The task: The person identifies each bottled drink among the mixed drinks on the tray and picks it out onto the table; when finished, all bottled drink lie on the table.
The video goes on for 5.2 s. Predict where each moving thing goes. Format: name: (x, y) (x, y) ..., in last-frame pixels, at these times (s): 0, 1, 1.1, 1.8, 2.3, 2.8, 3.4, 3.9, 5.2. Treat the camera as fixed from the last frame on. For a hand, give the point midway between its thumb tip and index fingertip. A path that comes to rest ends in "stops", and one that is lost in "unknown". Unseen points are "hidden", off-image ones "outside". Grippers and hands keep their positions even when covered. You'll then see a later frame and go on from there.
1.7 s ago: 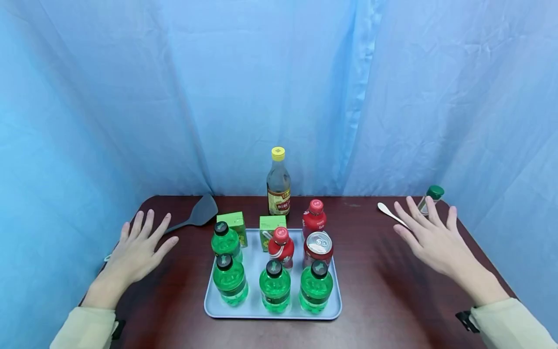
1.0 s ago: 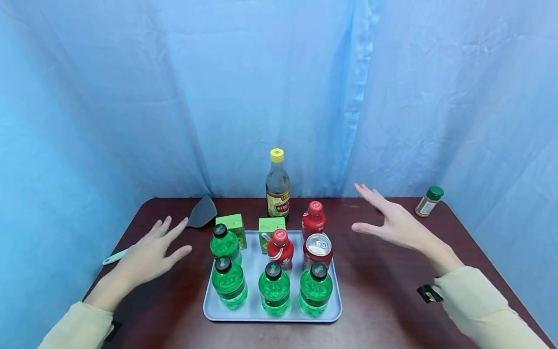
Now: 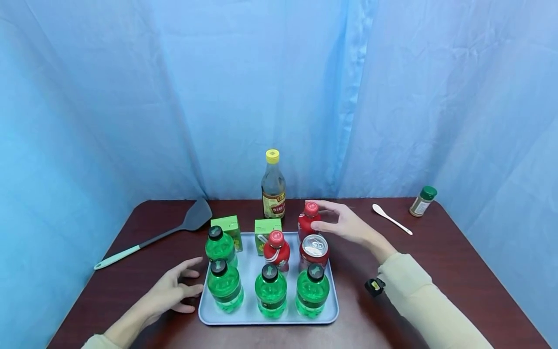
small red bottle: (309, 221) (310, 222) (310, 221) (309, 221) (310, 218) (329, 210) (356, 220) stops
right hand: (314, 215) (313, 218) (313, 217) (311, 217) (313, 212) (335, 203) (361, 211) stops

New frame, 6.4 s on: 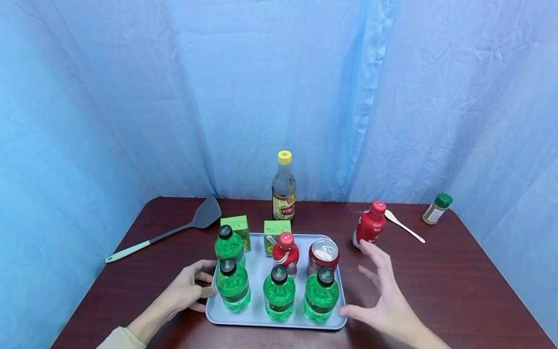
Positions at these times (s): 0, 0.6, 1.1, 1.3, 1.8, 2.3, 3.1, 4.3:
green soda bottle with black cap: (322, 296) (322, 296) (321, 295) (321, 295) (322, 295) (324, 296) (369, 270) (404, 241)
right hand: (355, 274) (329, 287) (322, 290) (322, 290) (322, 291) (325, 292) (375, 265) (409, 233)

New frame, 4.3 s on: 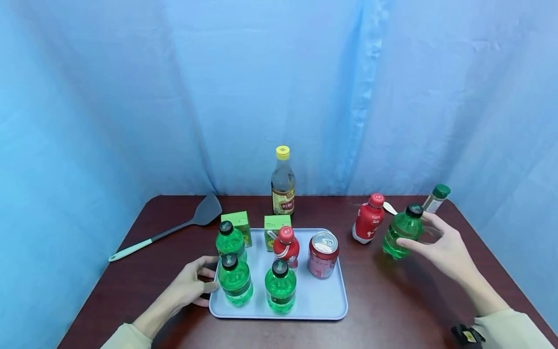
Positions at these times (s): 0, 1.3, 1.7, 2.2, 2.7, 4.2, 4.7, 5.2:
right hand: (408, 225) (405, 221) (404, 223) (404, 221) (403, 221) (365, 232) (322, 257) (292, 278)

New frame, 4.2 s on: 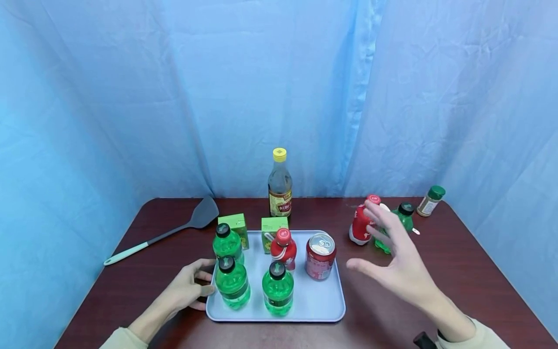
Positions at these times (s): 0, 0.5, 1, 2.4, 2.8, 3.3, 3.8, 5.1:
green soda bottle with black cap: (278, 289) (278, 289) (278, 289) (276, 290) (275, 290) (276, 290) (277, 291) (332, 263)
right hand: (361, 233) (319, 258) (290, 280) (279, 285) (278, 285) (278, 285) (280, 287) (338, 261)

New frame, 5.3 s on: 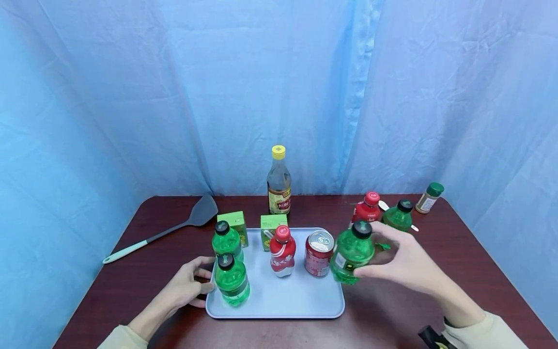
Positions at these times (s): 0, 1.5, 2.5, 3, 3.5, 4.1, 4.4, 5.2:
green soda bottle with black cap: (353, 252) (425, 233) (422, 236) (424, 231) stops
right hand: (358, 250) (437, 228) (430, 229) (434, 226) (440, 220) (433, 214) (392, 228) (304, 255)

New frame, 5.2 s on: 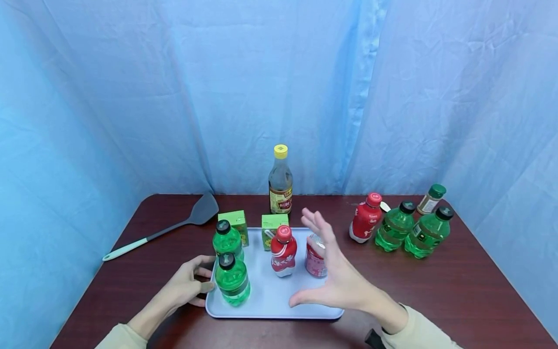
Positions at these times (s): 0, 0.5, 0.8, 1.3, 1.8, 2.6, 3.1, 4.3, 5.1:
green soda bottle with black cap: (232, 280) (232, 280) (232, 280) (232, 280) (232, 280) (232, 279) (232, 279) (246, 279) (316, 274)
right hand: (306, 255) (271, 273) (269, 279) (246, 276) (237, 274) (235, 273) (234, 272) (249, 275) (321, 269)

